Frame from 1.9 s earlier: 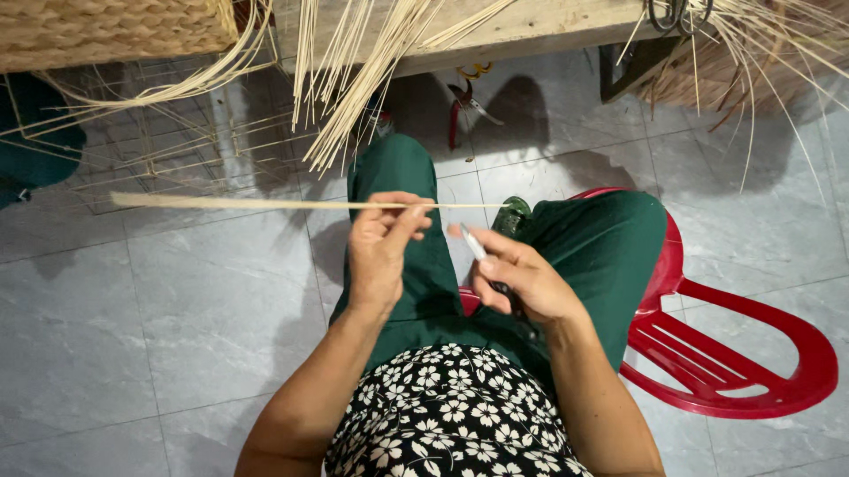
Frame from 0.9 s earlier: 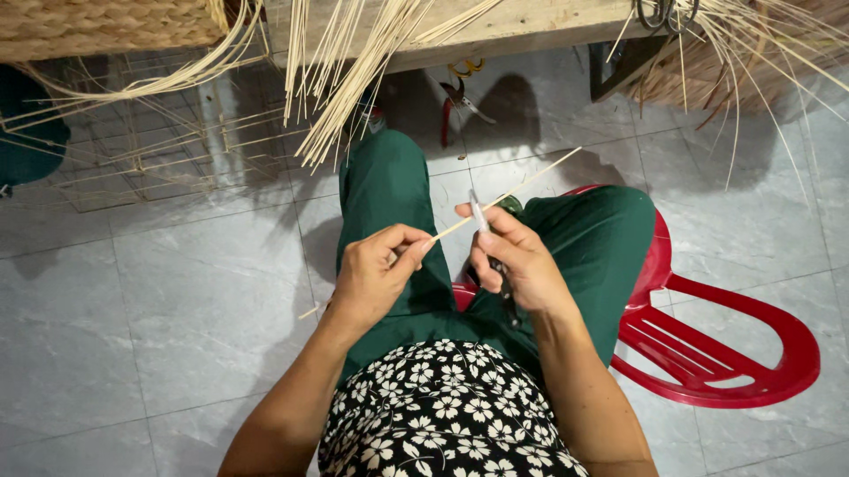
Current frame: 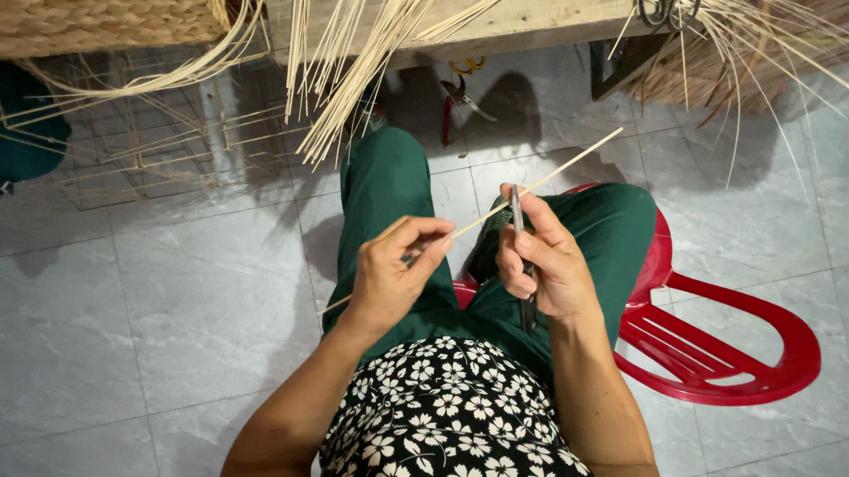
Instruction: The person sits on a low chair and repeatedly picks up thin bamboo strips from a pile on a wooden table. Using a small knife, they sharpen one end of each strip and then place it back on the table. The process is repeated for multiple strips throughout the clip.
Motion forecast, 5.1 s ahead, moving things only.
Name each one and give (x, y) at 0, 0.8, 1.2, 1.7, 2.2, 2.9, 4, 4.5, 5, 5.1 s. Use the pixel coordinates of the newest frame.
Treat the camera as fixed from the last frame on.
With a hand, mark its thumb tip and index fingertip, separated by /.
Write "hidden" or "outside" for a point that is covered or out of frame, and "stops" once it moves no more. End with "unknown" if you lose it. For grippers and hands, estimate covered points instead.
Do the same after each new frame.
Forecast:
small black-handled knife: (523, 258) (527, 265) (510, 277) (552, 253) (557, 203) (503, 197) (505, 200) (507, 199) (545, 221) (555, 221)
thin bamboo strip: (471, 225) (492, 226) (480, 232) (519, 213) (407, 163) (371, 13) hidden hidden hidden hidden
thin bamboo strip: hidden hidden hidden hidden hidden hidden hidden outside (555, 77) (580, 131)
left hand: (448, 238)/(449, 227) (445, 207)/(447, 209) (479, 230)/(472, 226) (397, 199)/(402, 203) (379, 203)/(393, 199) (361, 48)/(362, 41) (486, 41)/(483, 39) (495, 38)/(497, 33) (452, 204)/(460, 197) (455, 231)/(462, 228)
right hand: (521, 237)/(505, 191) (523, 244)/(507, 201) (501, 258)/(486, 217) (557, 227)/(549, 182) (560, 170)/(550, 138) (494, 166)/(481, 157) (501, 166)/(485, 161) (508, 166)/(490, 156) (554, 187)/(541, 154) (566, 188)/(560, 147)

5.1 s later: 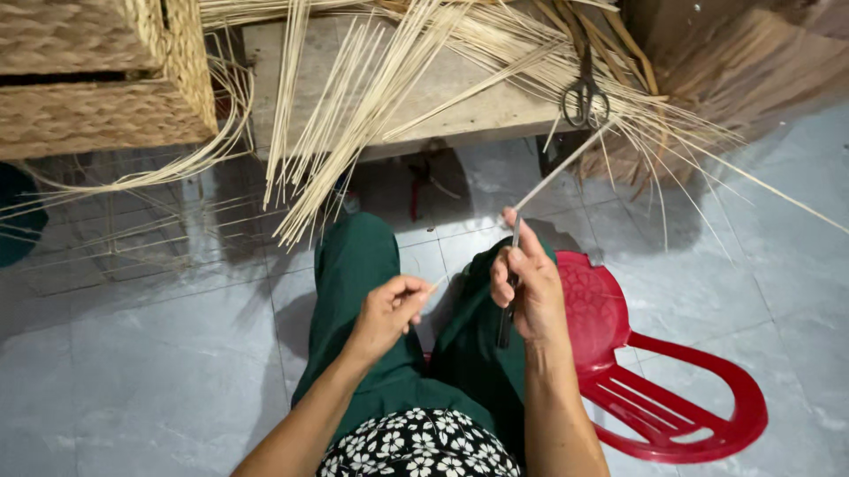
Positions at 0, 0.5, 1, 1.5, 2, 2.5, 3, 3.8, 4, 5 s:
small black-handled knife: (511, 282) (545, 280) (464, 335) (480, 349) (508, 341) (507, 353) (508, 357) (505, 366) (504, 367) (496, 360)
thin bamboo strip: (524, 203) (486, 255) (388, 271) (413, 289) (465, 281) (488, 285) (491, 288) (490, 291) (490, 292) (486, 286)
left hand: (424, 296)/(431, 292) (343, 305)/(347, 296) (373, 261)/(369, 247) (418, 263)/(415, 241) (466, 285)/(468, 261) (482, 290)/(485, 269) (483, 293)/(485, 275) (482, 293)/(486, 274) (483, 296)/(488, 275) (476, 292)/(482, 270)
right hand: (516, 254)/(508, 218) (569, 237)/(555, 219) (453, 298)/(436, 288) (466, 340)/(456, 314) (509, 313)/(500, 259) (515, 320)/(499, 274) (516, 323)/(497, 279) (515, 333)/(499, 282) (513, 335)/(499, 285) (503, 326)/(496, 286)

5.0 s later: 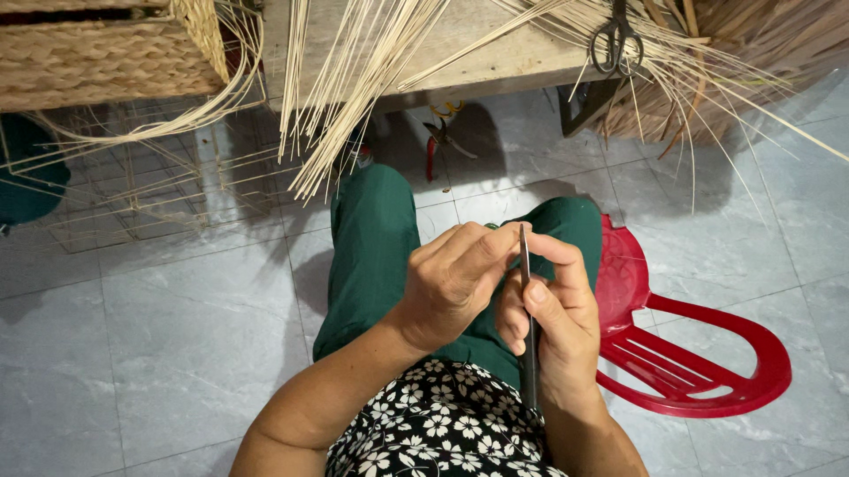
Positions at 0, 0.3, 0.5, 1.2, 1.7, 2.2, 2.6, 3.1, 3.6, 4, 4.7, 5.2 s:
small black-handled knife: (528, 318) (522, 310) (523, 311) (529, 310) (513, 302) (504, 300) (501, 298) (497, 301) (520, 288) (533, 294) (554, 271) (519, 305)
thin bamboo strip: (520, 241) (517, 236) (515, 239) (511, 238) (502, 235) (489, 225) (492, 224) (488, 222) (436, 182) (539, 157) (632, 154) (645, 167)
left hand: (508, 248)/(519, 223) (509, 243)/(516, 220) (506, 241)/(511, 227) (500, 245)/(504, 236) (501, 239)/(489, 227) (486, 224)/(475, 225) (484, 219)/(476, 218) (483, 214)/(492, 205) (326, 150)/(328, 135) (358, 156)/(360, 148) (479, 257)/(485, 250) (487, 277)/(485, 277)
right hand: (537, 283)/(528, 243) (528, 275)/(522, 233) (531, 270)/(521, 231) (537, 268)/(515, 239) (514, 264)/(505, 235) (497, 257)/(488, 236) (492, 254)/(482, 235) (490, 255)/(483, 235) (525, 251)/(555, 214) (536, 256)/(548, 214) (554, 234)/(543, 198) (506, 279)/(488, 258)

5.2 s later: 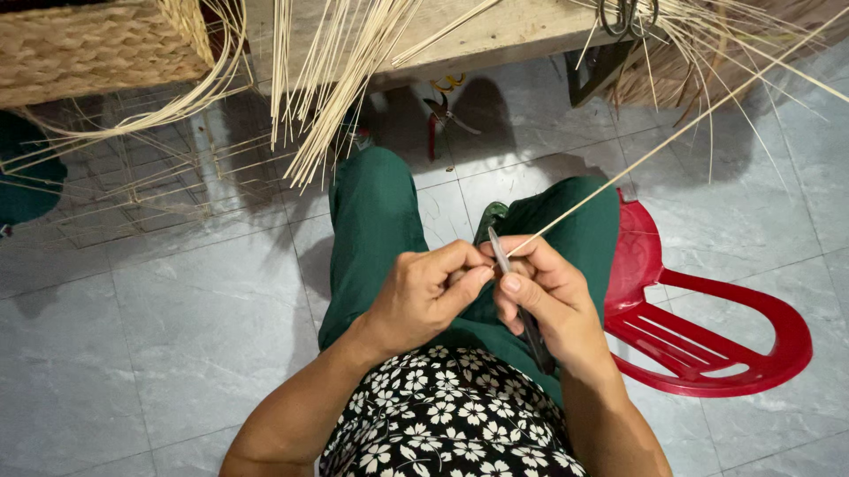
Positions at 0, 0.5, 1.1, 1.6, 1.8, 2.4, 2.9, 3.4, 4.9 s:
small black-handled knife: (520, 299) (506, 300) (530, 285) (525, 279) (514, 273) (561, 246) (617, 227) (517, 265) (551, 245)
thin bamboo strip: (657, 150) (635, 154) (536, 210) (546, 196) (533, 200) (470, 286) (431, 297) (503, 196) (458, 185)
left hand: (487, 271)/(484, 271) (469, 284)/(467, 289) (444, 297)/(444, 301) (454, 283)/(459, 259) (482, 272)/(485, 270) (447, 309)/(443, 320) (420, 311)/(416, 322) (464, 268)/(460, 270) (412, 245)/(428, 246)
right hand: (506, 274)/(488, 250) (491, 280)/(476, 266) (523, 260)/(508, 240) (513, 259)/(500, 235) (499, 263)/(490, 234) (550, 218)/(538, 201) (622, 172)/(614, 157) (487, 226)/(486, 228) (538, 203)/(530, 200)

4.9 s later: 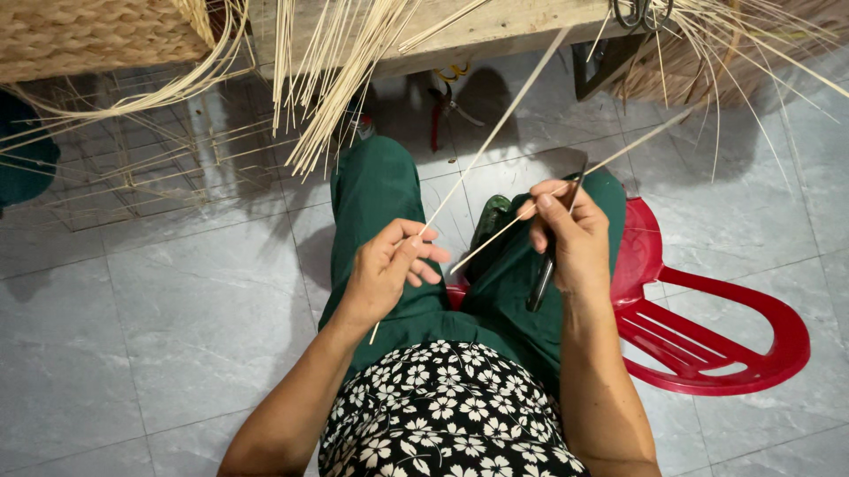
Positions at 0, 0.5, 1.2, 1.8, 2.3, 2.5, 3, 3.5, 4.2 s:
small black-handled knife: (557, 238) (544, 237) (539, 231) (515, 261) (513, 263) (512, 262) (509, 263) (507, 268) (522, 222)
thin bamboo strip: (464, 175) (492, 171) (488, 189) (333, 31) hidden hidden hidden (462, 83) (456, 75)
split-off bamboo strip: (573, 182) (556, 164) (542, 176) hidden hidden hidden hidden (500, 38) (438, 76)
left hand: (415, 235)/(431, 236) (455, 230)/(461, 230) (440, 252)/(444, 249) (325, 72)/(325, 71) (330, 59)/(327, 57) (334, 59)/(333, 58) (377, 67)/(380, 67) (467, 92)/(467, 95) (461, 104)/(467, 110)
right hand: (545, 196)/(537, 193) (525, 196)/(521, 180) (525, 190)/(514, 186) (500, 225)/(491, 220) (498, 231)/(489, 227) (497, 230)/(488, 226) (495, 232)/(486, 227) (492, 235)/(483, 232) (509, 205)/(494, 200)

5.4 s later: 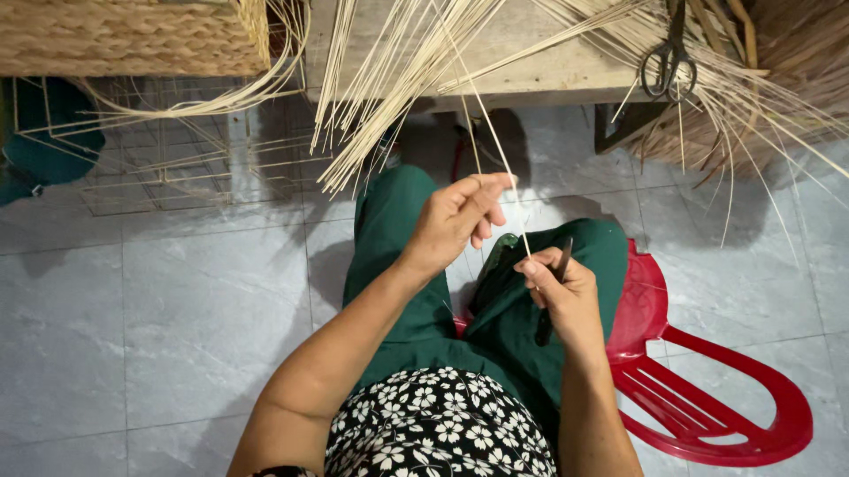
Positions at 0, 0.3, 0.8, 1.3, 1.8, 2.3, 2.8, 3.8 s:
small black-handled knife: (556, 291) (554, 292) (610, 319) (550, 311) (548, 309) (539, 303) (608, 285) (545, 275)
thin bamboo strip: (488, 122) (464, 133) (355, 155) (452, 226) (509, 262) (567, 237) (548, 266) (498, 178)
split-off bamboo strip: (471, 133) (449, 130) (381, 146) (420, 188) (577, 172) (663, 192) (614, 184) (439, 173)
left hand: (492, 192)/(509, 187) (489, 194)/(503, 203) (460, 198)/(473, 198) (491, 249)/(509, 248) (494, 261)/(512, 258) (501, 273)/(507, 268) (468, 277)/(475, 280) (483, 253)/(508, 247)
right hand: (530, 264)/(524, 270) (528, 265)/(520, 268) (659, 303)/(599, 256) (558, 277)/(543, 245) (536, 276)/(527, 245) (524, 272)/(521, 253) (614, 237)/(604, 223) (554, 276)/(555, 267)

